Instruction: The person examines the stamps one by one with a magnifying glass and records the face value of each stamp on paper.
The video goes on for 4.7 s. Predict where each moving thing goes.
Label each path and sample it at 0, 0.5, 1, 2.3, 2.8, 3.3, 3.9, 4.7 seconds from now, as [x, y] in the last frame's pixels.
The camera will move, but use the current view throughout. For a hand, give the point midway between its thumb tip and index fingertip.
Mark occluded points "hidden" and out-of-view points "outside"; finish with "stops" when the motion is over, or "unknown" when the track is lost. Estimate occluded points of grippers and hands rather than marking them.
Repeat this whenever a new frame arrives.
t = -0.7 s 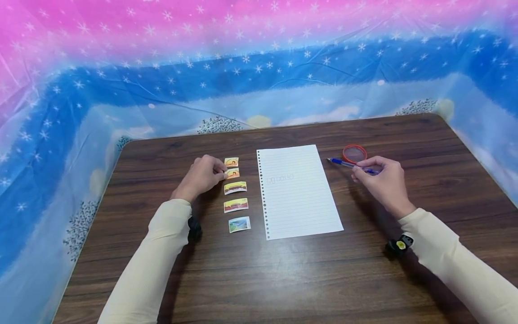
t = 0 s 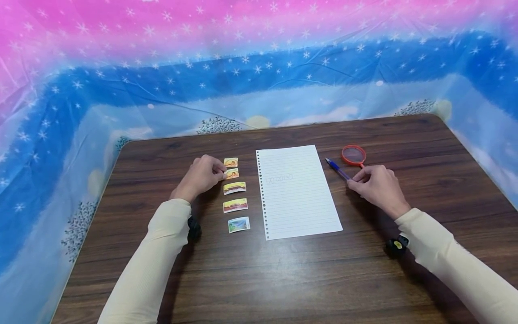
red magnifying glass: [356, 158] [356, 158] [356, 158] [356, 158] [356, 158] [355, 158] [337, 147] [281, 141]
right hand: [342, 183] [339, 186] [336, 188] [358, 175] [360, 178] [358, 177] [341, 165] [291, 156]

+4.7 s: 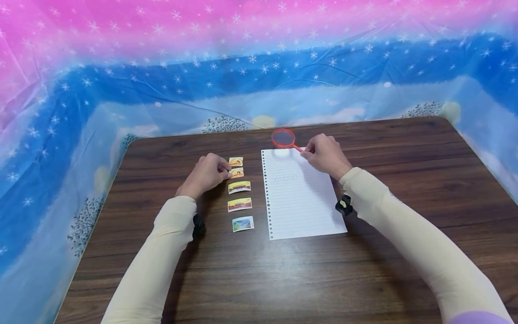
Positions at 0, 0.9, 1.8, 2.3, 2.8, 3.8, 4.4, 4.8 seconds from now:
red magnifying glass: [287, 141] [249, 163] [244, 171] [244, 171] [253, 163] [309, 140] [348, 147] [359, 156]
right hand: [297, 156] [264, 172] [260, 178] [260, 177] [268, 173] [319, 157] [352, 167] [363, 176]

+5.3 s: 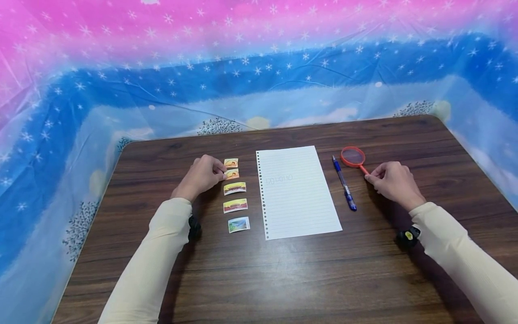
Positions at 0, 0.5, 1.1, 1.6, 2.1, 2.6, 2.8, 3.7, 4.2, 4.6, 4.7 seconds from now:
left hand: [223, 174] [224, 173] [224, 174] [222, 170] [234, 167] [259, 177] [269, 185] [287, 211] unknown
right hand: [359, 179] [358, 180] [357, 181] [359, 176] [352, 170] [342, 173] [339, 176] [333, 184] [336, 185] [338, 182] [338, 180]

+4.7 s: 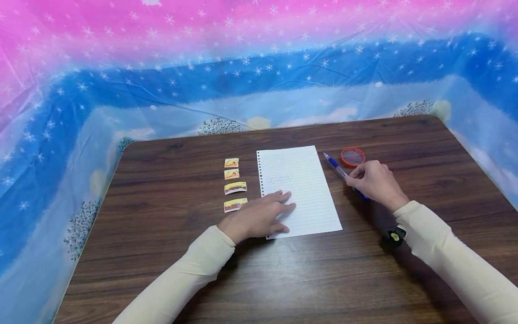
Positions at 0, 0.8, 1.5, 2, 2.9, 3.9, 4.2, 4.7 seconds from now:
blue ballpoint pen: [345, 176] [344, 166] [348, 162] [351, 158] [349, 155] [342, 154] [336, 156] [330, 161]
right hand: [339, 180] [340, 169] [341, 163] [339, 157] [335, 155] [321, 156] [314, 160] [307, 166]

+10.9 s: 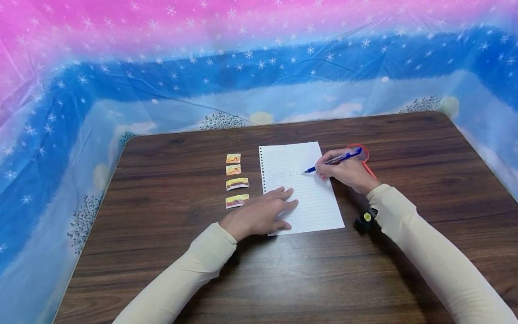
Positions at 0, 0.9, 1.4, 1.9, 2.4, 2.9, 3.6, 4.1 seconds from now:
blue ballpoint pen: [333, 161] [334, 159] [333, 158] [333, 159] [334, 158] [334, 158] [341, 154] [345, 155]
right hand: [309, 167] [310, 164] [309, 163] [309, 164] [309, 163] [310, 162] [318, 156] [327, 155]

